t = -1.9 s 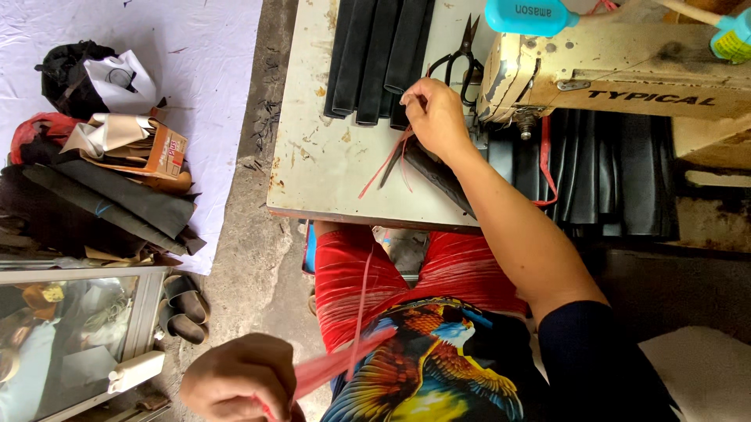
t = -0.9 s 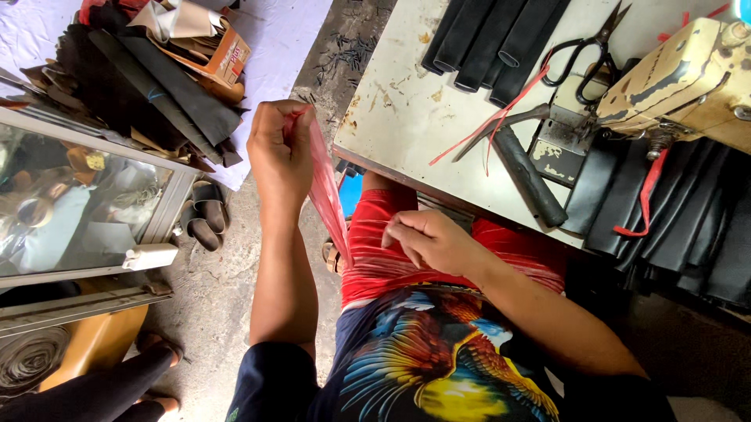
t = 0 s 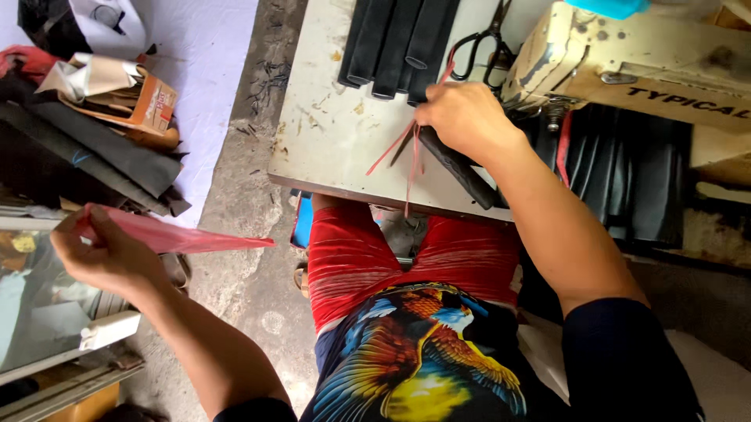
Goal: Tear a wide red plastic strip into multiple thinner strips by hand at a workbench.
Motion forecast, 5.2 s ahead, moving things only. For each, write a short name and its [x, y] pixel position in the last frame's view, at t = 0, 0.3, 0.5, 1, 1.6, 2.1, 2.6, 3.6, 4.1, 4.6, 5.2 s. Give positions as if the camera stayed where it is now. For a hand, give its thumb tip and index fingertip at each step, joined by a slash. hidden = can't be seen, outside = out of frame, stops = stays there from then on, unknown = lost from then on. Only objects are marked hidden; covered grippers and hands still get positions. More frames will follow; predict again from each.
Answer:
wide red plastic strip: [170, 237] [198, 241] [245, 238] [341, 217] [349, 187] [354, 197] [357, 201] [240, 342] [343, 213] [353, 201] [355, 187]
thin red plastic strip: [414, 152] [419, 127] [414, 131] hidden hidden hidden hidden hidden hidden hidden hidden
left hand: [93, 211]/[91, 214] [142, 205]/[143, 209] [216, 197]/[212, 197] [332, 165]/[335, 162] [353, 168]/[348, 168] [347, 168]/[340, 179] [353, 168]/[351, 167] [251, 340]/[273, 341] [342, 197]/[334, 189] [357, 183]/[342, 186] [353, 171]/[355, 173]
right hand: [449, 118]/[432, 127] [454, 76]/[436, 78] [449, 85]/[430, 41] [361, 164]/[357, 152] [359, 172]/[355, 176] [363, 171]/[357, 169] [362, 171]/[361, 168] [444, 81]/[437, 87] [407, 128]/[403, 102] [365, 173]/[362, 171] [369, 170]/[366, 169]

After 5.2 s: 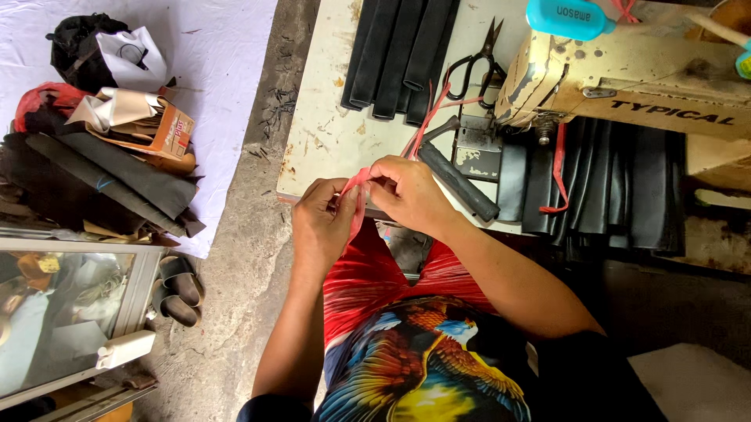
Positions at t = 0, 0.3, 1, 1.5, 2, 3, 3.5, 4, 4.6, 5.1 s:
wide red plastic strip: [357, 203] [354, 192] [280, 337] [351, 242] [357, 215] [358, 207] [348, 284] [326, 284] [350, 211] [354, 216]
thin red plastic strip: hidden hidden hidden hidden hidden [370, 188] [417, 144] [414, 150] hidden hidden
left hand: [354, 188]/[356, 189] [354, 189]/[357, 191] [284, 344]/[303, 339] [352, 213]/[353, 216] [358, 196]/[354, 183] [354, 194]/[354, 196] [315, 331]/[331, 333] [330, 259]/[331, 258] [351, 195]/[345, 191] [349, 192]/[351, 192]
right hand: [369, 187]/[366, 186] [370, 188]/[367, 186] [442, 104]/[437, 107] [451, 102]/[461, 60] [367, 191]/[364, 186] [378, 176]/[373, 177] [438, 98]/[433, 106] [450, 103]/[454, 84] [360, 190]/[355, 185] [363, 189]/[359, 188]

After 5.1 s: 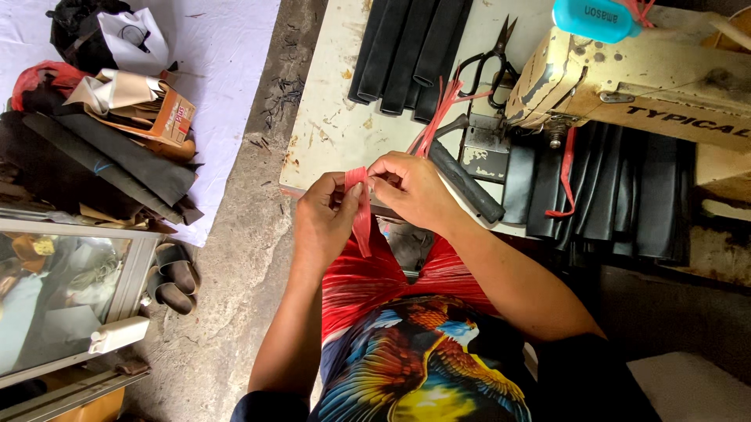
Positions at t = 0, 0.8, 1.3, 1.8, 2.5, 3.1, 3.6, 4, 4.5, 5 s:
wide red plastic strip: [360, 211] [350, 214] [310, 329] [343, 224] [358, 206] [358, 193] [364, 195] [339, 327] [318, 305] [322, 240]
thin red plastic strip: hidden [382, 181] [421, 149] hidden hidden hidden hidden hidden hidden hidden
thin red plastic strip: hidden hidden hidden hidden hidden hidden [376, 181] [420, 150] [421, 151] hidden
left hand: [357, 187]/[358, 186] [348, 216]/[354, 219] [304, 326]/[314, 331] [345, 200]/[348, 196] [352, 184]/[354, 184] [356, 185]/[351, 192] [360, 198]/[359, 207] [291, 353]/[310, 362] [314, 289]/[316, 294] [321, 222]/[326, 218]
right hand: [371, 184]/[366, 183] [394, 161]/[391, 158] [454, 98]/[449, 101] [399, 158]/[395, 137] [370, 195]/[363, 192] [370, 189]/[365, 187] [381, 173]/[378, 168] [444, 109]/[442, 114] [451, 109]/[451, 95] [347, 243]/[338, 239]

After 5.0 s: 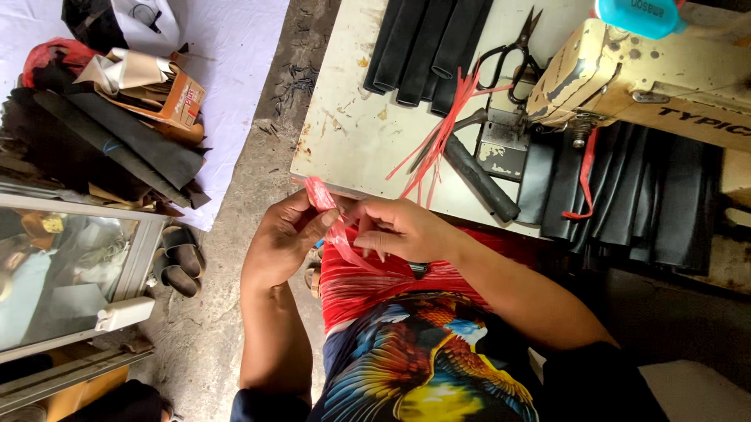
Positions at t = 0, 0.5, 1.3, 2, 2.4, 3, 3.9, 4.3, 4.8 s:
wide red plastic strip: [336, 231] [302, 211] [373, 223] [376, 213] [377, 212] [379, 214] stops
left hand: [335, 213]/[340, 210] [293, 188]/[298, 190] [370, 211]/[367, 180] [374, 191]/[379, 184] [374, 186]/[378, 196] [373, 186]/[376, 195] [379, 185]/[380, 190] stops
right hand: [360, 236]/[351, 231] [418, 253]/[416, 260] [370, 197]/[371, 191] [380, 192]/[386, 196] [383, 196]/[385, 196] [384, 193]/[386, 196] [391, 191]/[390, 190] stops

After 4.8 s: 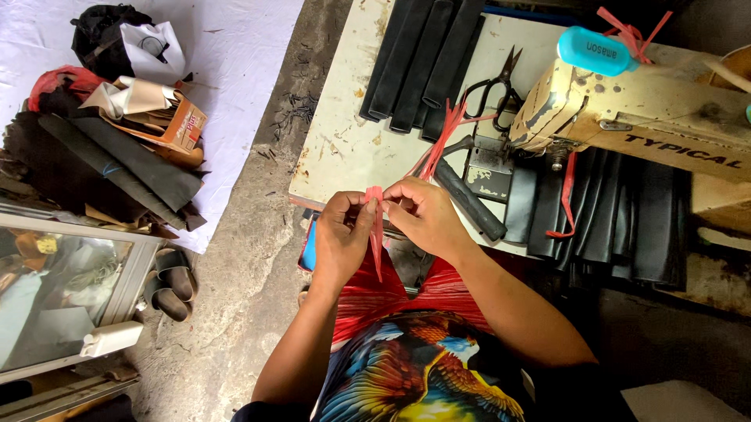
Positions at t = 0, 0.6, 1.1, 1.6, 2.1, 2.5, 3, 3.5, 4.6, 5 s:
wide red plastic strip: [377, 229] [378, 224] [379, 221] [368, 225] [419, 169] [388, 210] [354, 186] [329, 192] [275, 204] [238, 180]
thin red plastic strip: hidden hidden hidden [404, 198] [402, 197] [400, 196] [398, 195] [393, 185] [401, 164] [430, 159]
left hand: [371, 199]/[370, 205] [374, 204]/[372, 206] [374, 205]/[371, 210] [360, 227]/[366, 230] [355, 239]/[355, 212] [371, 185]/[401, 186] [366, 190]/[375, 185] [350, 189]/[347, 178] [252, 200]/[256, 194] [221, 176]/[220, 171]
right hand: [386, 206]/[380, 203] [388, 205]/[385, 202] [387, 204]/[385, 201] [411, 178]/[409, 176] [422, 161]/[420, 161] [411, 181]/[412, 187] [425, 184]/[425, 188] [427, 175]/[426, 179] [471, 142]/[467, 144] [492, 140]/[485, 142]

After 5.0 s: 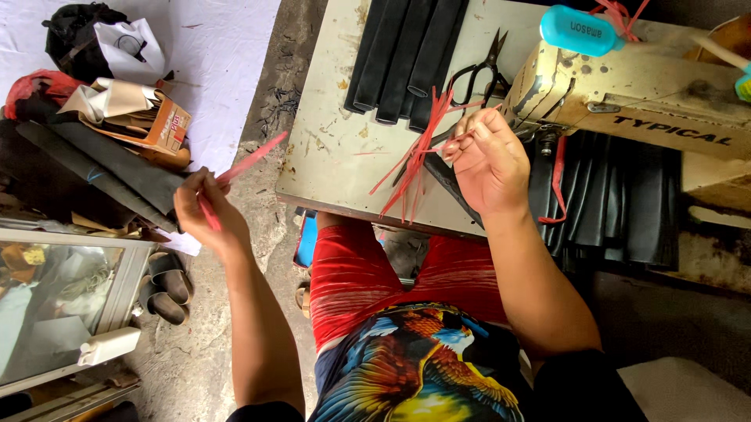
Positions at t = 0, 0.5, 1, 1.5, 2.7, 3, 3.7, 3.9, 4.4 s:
wide red plastic strip: [223, 181] [191, 184] [347, 220] [312, 218] [315, 239] [327, 234] [357, 228] [366, 227] [371, 225]
thin red plastic strip: [417, 151] [469, 184] [384, 199] [367, 210] [418, 158] hidden hidden hidden hidden
left hand: [204, 178]/[203, 173] [174, 187]/[180, 183] [334, 206]/[354, 190] [316, 189]/[336, 186] [306, 219]/[326, 217] [325, 212]/[345, 218] [362, 211]/[374, 223] [361, 211]/[370, 213] [350, 190]/[354, 195]
right hand: [479, 128]/[472, 131] [542, 172]/[532, 169] [390, 180]/[382, 188] [385, 190]/[378, 162] [445, 113]/[440, 118] [444, 115]/[470, 76] [355, 199]/[354, 192] [357, 199]/[357, 191] [362, 199]/[359, 194]

